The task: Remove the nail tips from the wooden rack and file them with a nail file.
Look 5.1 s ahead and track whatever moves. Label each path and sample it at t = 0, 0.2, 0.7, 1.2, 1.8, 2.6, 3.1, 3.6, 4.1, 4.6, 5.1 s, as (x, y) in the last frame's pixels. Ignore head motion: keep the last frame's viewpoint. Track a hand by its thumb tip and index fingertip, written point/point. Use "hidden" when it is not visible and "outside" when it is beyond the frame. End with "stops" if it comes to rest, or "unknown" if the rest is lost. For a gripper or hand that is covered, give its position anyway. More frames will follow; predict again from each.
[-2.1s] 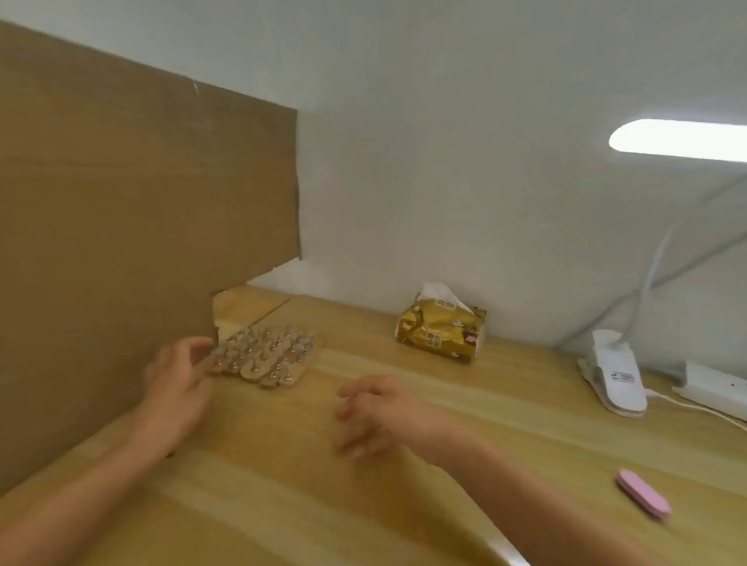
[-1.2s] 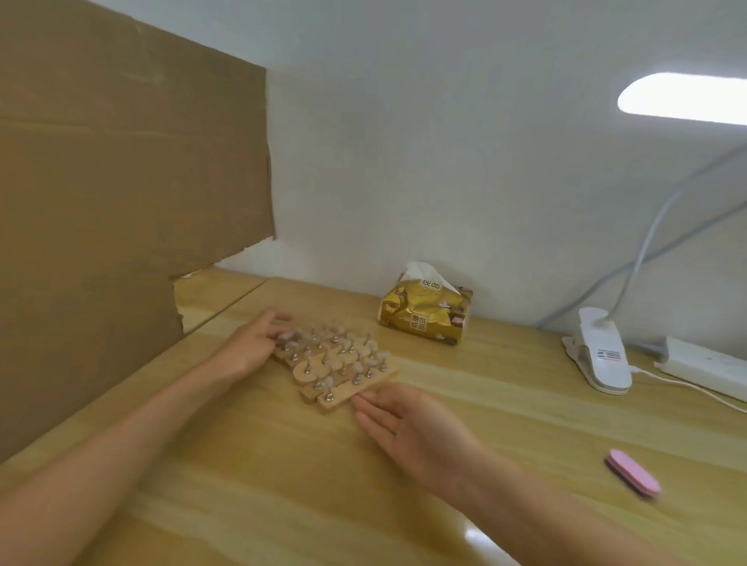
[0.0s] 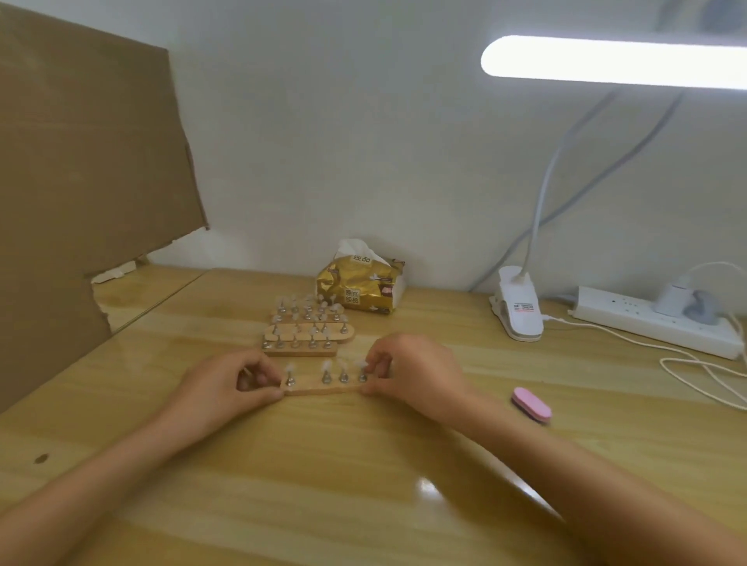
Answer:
wooden rack with four nail stands: (327, 385) (418, 422) (519, 439) (517, 447) stops
pink nail file buffer: (531, 405) (531, 406) (532, 408) (568, 405) (526, 351) (512, 364) (509, 372) (506, 371) (511, 371) (506, 372) (513, 371)
pearly nail tip on metal stand: (291, 376) (382, 406) (475, 408) (487, 423) (511, 368) (506, 376) (505, 381) stops
pearly nail tip on metal stand: (327, 373) (421, 408) (511, 422) (516, 432) stops
left hand: (282, 398)/(281, 384) (371, 428)/(367, 411) (476, 439)/(476, 409) (481, 434)/(481, 431) (505, 379)/(508, 375) (501, 388)/(507, 380) stops
right hand: (353, 382)/(360, 364) (451, 429)/(453, 402) (547, 415)/(512, 390) (576, 418)/(560, 386) (525, 359)/(522, 347) (512, 373)/(513, 363) (514, 378)/(509, 368) (509, 374)/(511, 368) (510, 376)/(515, 370) stops

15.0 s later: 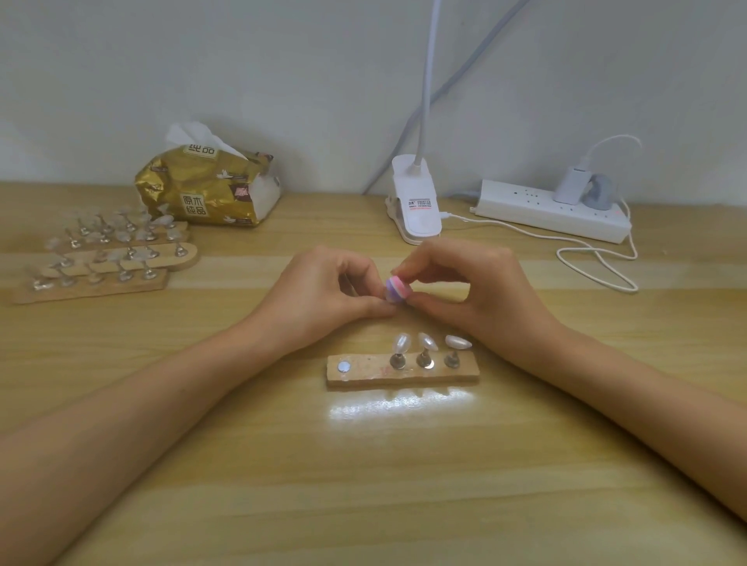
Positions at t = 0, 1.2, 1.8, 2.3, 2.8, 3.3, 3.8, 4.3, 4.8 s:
pink nail file buffer: (398, 288) (397, 288) (412, 276) (413, 284) (395, 299) (414, 277) (417, 271) (407, 284) (399, 296)
right hand: (400, 292)/(405, 284) (401, 293)/(404, 285) (412, 275)/(410, 267) (416, 286)/(403, 258) (405, 300)/(388, 281) (416, 284)/(407, 272) (416, 281)/(408, 271) (415, 285)/(401, 276) (410, 288)/(395, 279)

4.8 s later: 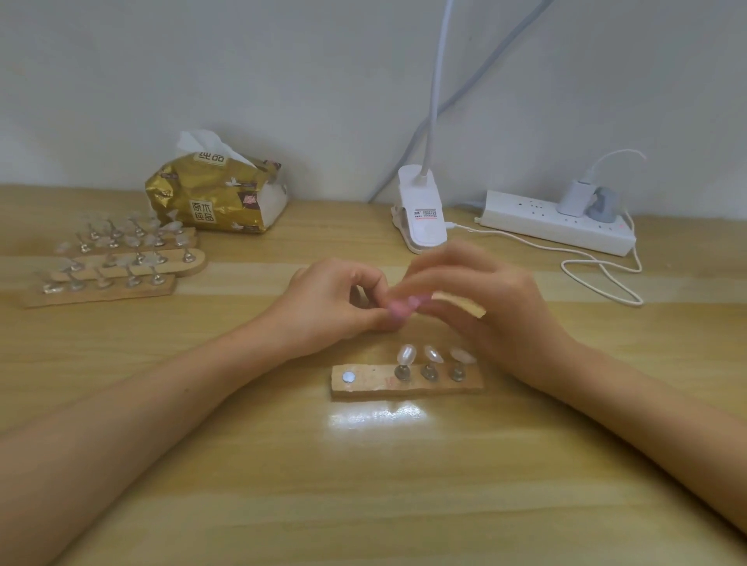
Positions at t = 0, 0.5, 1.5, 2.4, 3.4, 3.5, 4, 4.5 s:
wooden rack with four nail stands: (406, 379) (406, 379) (424, 405) (399, 367) (394, 373) stops
pink nail file buffer: (405, 306) (425, 290) (420, 296) (417, 304) (415, 322) (416, 322) (388, 274) (394, 283)
pearly nail tip on metal stand: (384, 306) (363, 303) (355, 374) hidden (338, 368) stops
pearly nail tip on metal stand: (404, 364) (404, 364) (413, 388) (391, 362) (344, 343) (341, 339) (386, 297) (388, 297)
left hand: (421, 317)/(389, 321) (385, 317)/(380, 310) (415, 386)/(415, 374) (403, 360)/(391, 359) (346, 360)/(351, 356) (344, 353)/(349, 348) (384, 306)/(387, 300) (385, 305)/(388, 299)
right hand: (416, 298)/(401, 289) (435, 300)/(416, 281) (416, 298)/(414, 289) (417, 311)/(406, 299) (416, 331)/(409, 317) (416, 330)/(408, 315) (387, 281)/(388, 269) (398, 294)/(395, 278)

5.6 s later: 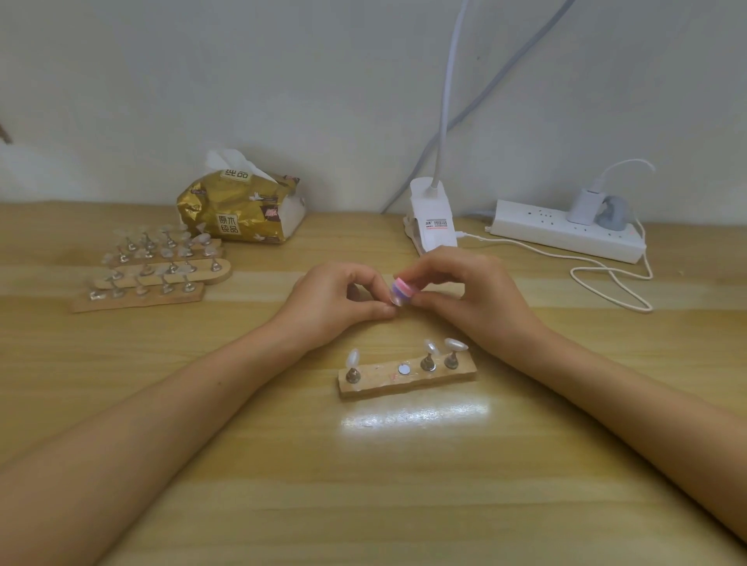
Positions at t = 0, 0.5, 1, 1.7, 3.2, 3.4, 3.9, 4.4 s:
pink nail file buffer: (403, 289) (408, 287) (397, 294) (396, 294) (397, 292) (400, 288) (398, 296) (417, 275)
right hand: (408, 295)/(402, 285) (408, 295)/(410, 285) (405, 302)/(409, 289) (405, 301)/(407, 288) (410, 297)/(399, 285) (406, 295)/(400, 283) (406, 300)/(405, 293) (421, 286)/(417, 274)

